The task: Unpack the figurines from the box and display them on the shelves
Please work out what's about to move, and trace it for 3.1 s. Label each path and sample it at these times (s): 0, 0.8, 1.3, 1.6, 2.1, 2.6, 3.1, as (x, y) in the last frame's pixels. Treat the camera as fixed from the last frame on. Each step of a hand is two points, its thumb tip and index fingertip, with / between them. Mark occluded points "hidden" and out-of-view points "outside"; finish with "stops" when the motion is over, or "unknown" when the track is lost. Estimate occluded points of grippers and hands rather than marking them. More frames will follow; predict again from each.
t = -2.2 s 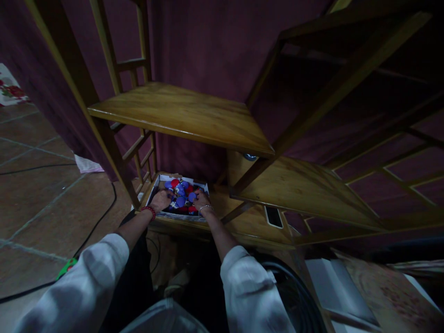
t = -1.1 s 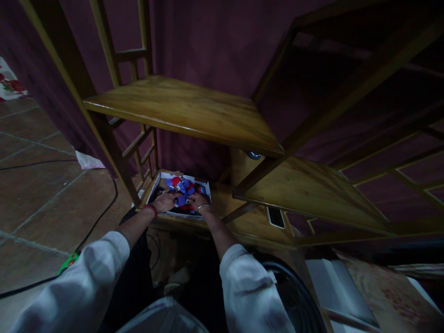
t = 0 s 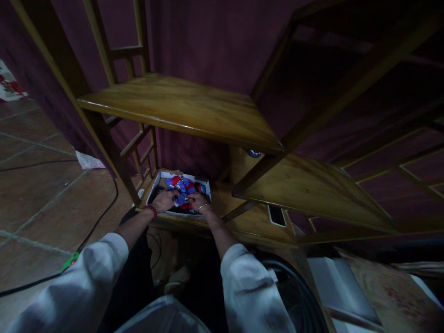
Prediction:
left hand: (171, 199)/(180, 196) (170, 197)/(176, 196) (172, 202)/(174, 202) (163, 202)/(168, 197) (162, 201)/(166, 201) (161, 208)/(165, 207) (163, 206)/(166, 206)
right hand: (191, 200)/(185, 198) (189, 212)/(185, 199) (190, 214)/(185, 198) (192, 213)/(185, 201) (193, 216)/(187, 213) (193, 218)/(187, 216) (201, 212)/(200, 205)

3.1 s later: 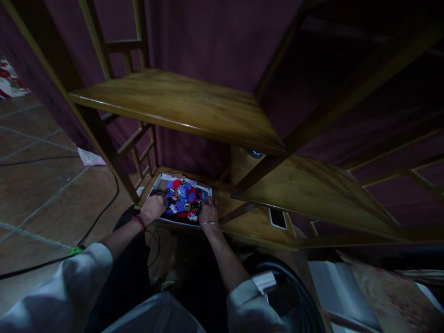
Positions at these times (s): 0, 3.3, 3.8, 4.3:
left hand: (161, 205)/(165, 205) (168, 197)/(172, 196) stops
right hand: (200, 211)/(199, 204) (200, 192)/(196, 193) unknown

